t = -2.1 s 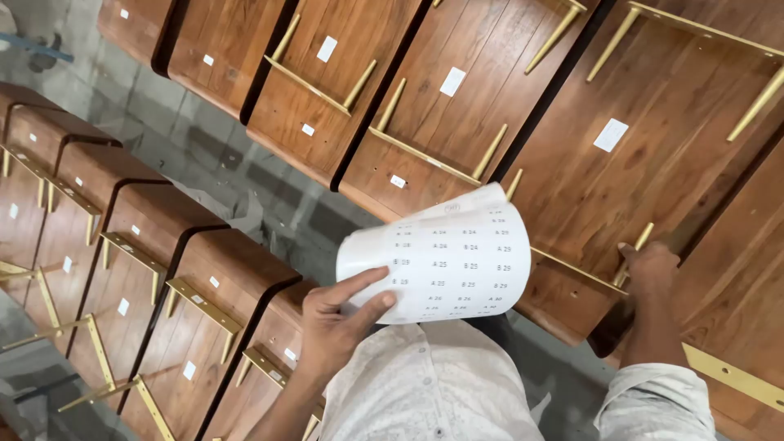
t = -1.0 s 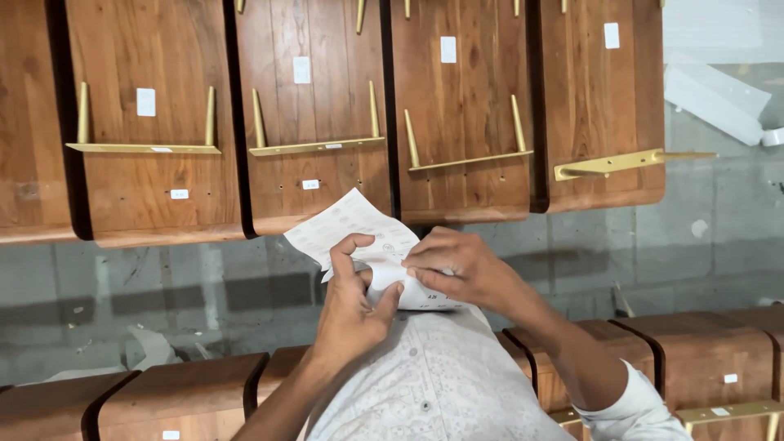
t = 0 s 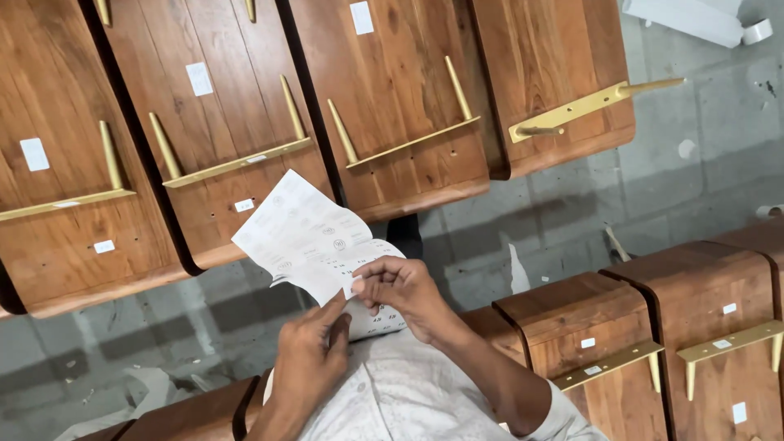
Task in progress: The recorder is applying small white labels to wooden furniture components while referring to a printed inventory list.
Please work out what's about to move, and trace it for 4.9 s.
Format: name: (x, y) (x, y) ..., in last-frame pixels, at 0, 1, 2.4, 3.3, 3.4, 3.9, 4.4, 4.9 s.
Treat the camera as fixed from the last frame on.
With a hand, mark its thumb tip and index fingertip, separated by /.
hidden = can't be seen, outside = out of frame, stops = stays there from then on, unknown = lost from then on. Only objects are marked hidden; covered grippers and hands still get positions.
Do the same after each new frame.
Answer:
bundle of white printed label sheets: (328, 255) (293, 275) (302, 267) (302, 273) (305, 271) (318, 244) (284, 254) (307, 260)
small white label B 19: (358, 287) (396, 198) (396, 163) stops
left hand: (345, 321)/(349, 287) (302, 357)/(293, 333) (316, 345)/(313, 316) (312, 356)/(313, 327) (315, 353)/(312, 325) (319, 316)/(316, 289) (321, 311)/(301, 286) (324, 321)/(306, 289)
right hand: (361, 288)/(355, 280) (404, 170)/(410, 156) (396, 172)/(400, 174) (401, 168)/(406, 170) (401, 171)/(406, 176) (378, 266)/(381, 252) (335, 307)/(323, 289) (353, 274)/(350, 268)

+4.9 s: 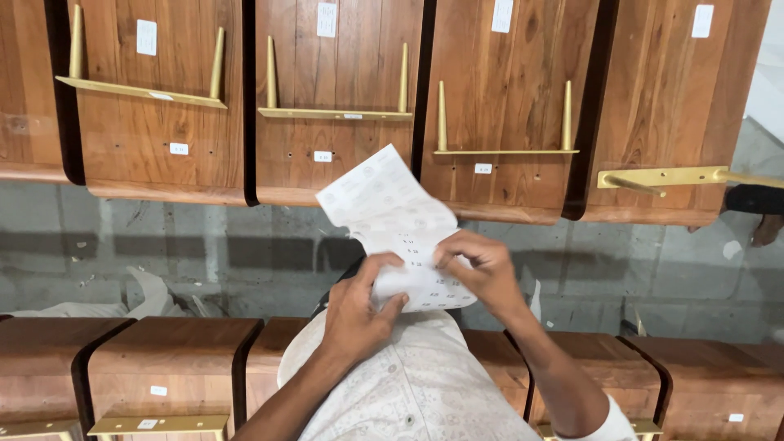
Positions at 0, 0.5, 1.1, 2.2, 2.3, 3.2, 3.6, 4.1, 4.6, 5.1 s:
bundle of white printed label sheets: (402, 233) (405, 215) stops
small white label B 19: (439, 260) (418, 255) (506, 187) (513, 157) (511, 160) (522, 154) (522, 153) (514, 160) (523, 152) (524, 148)
left hand: (404, 298)/(398, 261) (411, 287)/(413, 256) (404, 292)/(410, 241) (382, 283)/(393, 238) (381, 284)/(390, 239) (379, 286)/(389, 242) (382, 284)/(389, 242) (385, 286)/(391, 243) (383, 287)/(391, 246) (384, 292)/(393, 251)
right hand: (438, 262)/(435, 255) (438, 261)/(442, 243) (511, 192)/(515, 189) (516, 162)/(522, 159) (514, 164)/(521, 160) (522, 151)/(529, 151) (520, 153)/(527, 153) (514, 164)/(521, 163) (522, 151)/(528, 150) (524, 154)/(538, 138)

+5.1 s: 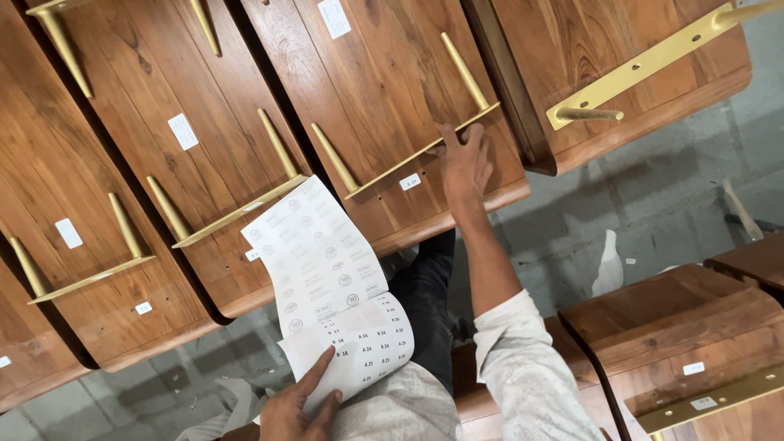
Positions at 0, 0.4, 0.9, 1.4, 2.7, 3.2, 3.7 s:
bundle of white printed label sheets: (331, 296) (334, 295) (346, 295) (348, 299) (432, 289) (579, 310) (555, 327)
left hand: (338, 395)/(332, 344) (342, 396)/(335, 348) (347, 397)/(343, 350) (351, 401)/(347, 353) outside/(434, 410) (637, 422)/(596, 370) (587, 417)/(546, 374)
right hand: (441, 149)/(444, 127) (451, 142)/(443, 125) (434, 149)/(444, 128) (437, 141)/(438, 137) (557, 395)/(595, 271) (646, 399)/(633, 381) (742, 116)/(782, 74)

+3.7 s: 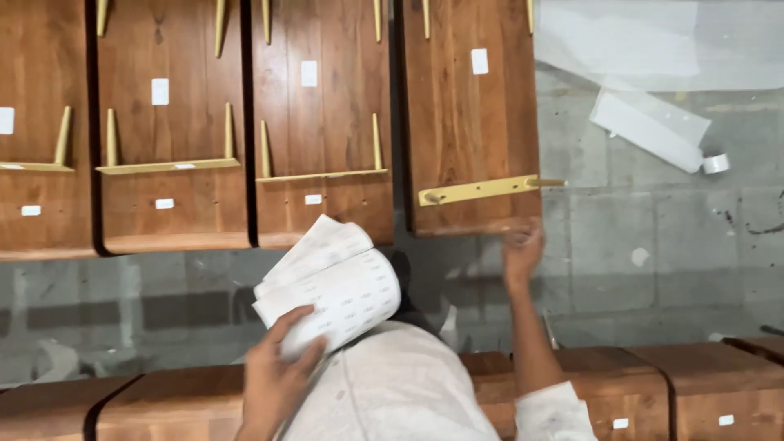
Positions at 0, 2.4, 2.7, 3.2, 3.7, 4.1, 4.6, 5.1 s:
bundle of white printed label sheets: (331, 284) (325, 287) (283, 292) (310, 270) (290, 286) (300, 319) (334, 315) (382, 262)
small white label B 18: hidden hidden hidden hidden hidden hidden (396, 297) (407, 275)
left hand: (324, 344)/(313, 313) (312, 376)/(300, 353) (287, 351)/(270, 327) (306, 323)/(291, 295) (313, 340)/(292, 290) (315, 354)/(282, 280) (331, 352)/(352, 331) (395, 303)/(397, 294)
right hand: (504, 230)/(531, 216) (400, 252)/(402, 223) (437, 385)/(426, 369) (463, 326)/(454, 306) (325, 340)/(307, 313) (330, 362)/(320, 336) (396, 300)/(398, 290) (427, 277)/(428, 244)

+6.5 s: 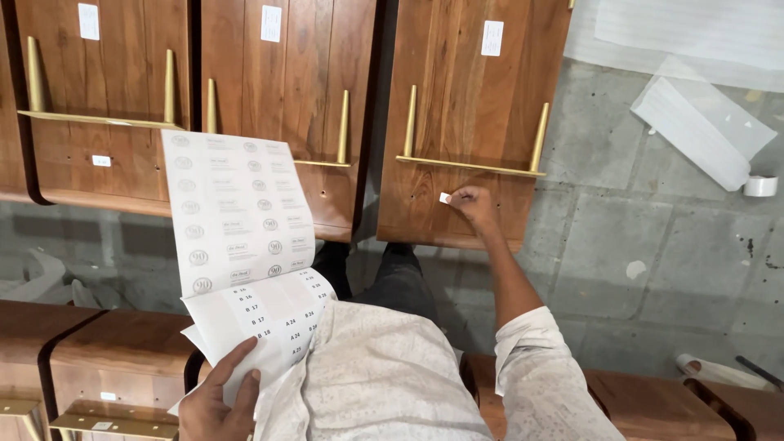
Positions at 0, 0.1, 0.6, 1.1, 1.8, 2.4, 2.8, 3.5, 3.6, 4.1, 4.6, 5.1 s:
bundle of white printed label sheets: (249, 263) (251, 263) (255, 262) (245, 273) (230, 275) (248, 272) (345, 266) (372, 315) (372, 314) (380, 319) (365, 333) (399, 327)
small white label B 18: hidden hidden hidden hidden hidden hidden hidden (382, 334) (386, 330) (392, 335) (391, 347) (453, 297)
left hand: (255, 375)/(251, 341) (255, 375)/(253, 340) (251, 375)/(249, 342) (247, 376)/(243, 344) (235, 381)/(230, 354) (243, 374)/(238, 344) (322, 349)/(318, 322) (372, 364)/(365, 339) (373, 364)/(370, 338) (377, 368)/(373, 336) (380, 377)/(377, 344) (380, 370)/(388, 352)
right hand: (449, 199)/(453, 201) (447, 200)/(450, 201) (442, 197)/(462, 200) (441, 205)/(445, 207) (440, 201)/(442, 207) (427, 220)/(431, 218) (418, 284)/(425, 282) (384, 362)/(380, 343) (390, 359)/(384, 345) (396, 362)/(392, 346) (396, 368)/(389, 352) (452, 300)/(453, 294)

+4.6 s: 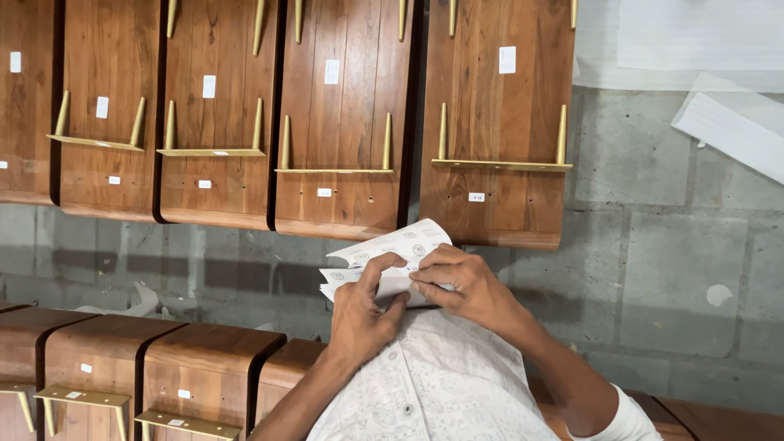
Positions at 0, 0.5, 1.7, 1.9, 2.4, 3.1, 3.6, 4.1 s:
bundle of white printed label sheets: (390, 255) (419, 253) (416, 239) (411, 239) (427, 243) (403, 248) stops
small white label B 18: (413, 271) (467, 233) (411, 244) (410, 243) (473, 208) (509, 168) stops
left hand: (404, 295)/(399, 260) (404, 292)/(410, 274) (407, 286)/(411, 242) (409, 284)/(410, 240) (405, 280)/(400, 223) (379, 289)/(378, 233) (376, 285)/(379, 229) (383, 281)/(383, 228)
right hand: (418, 289)/(412, 276) (467, 235)/(468, 231) (417, 250)/(416, 235) (420, 244)/(414, 233) (478, 213)/(481, 209) (515, 168)/(520, 168) stops

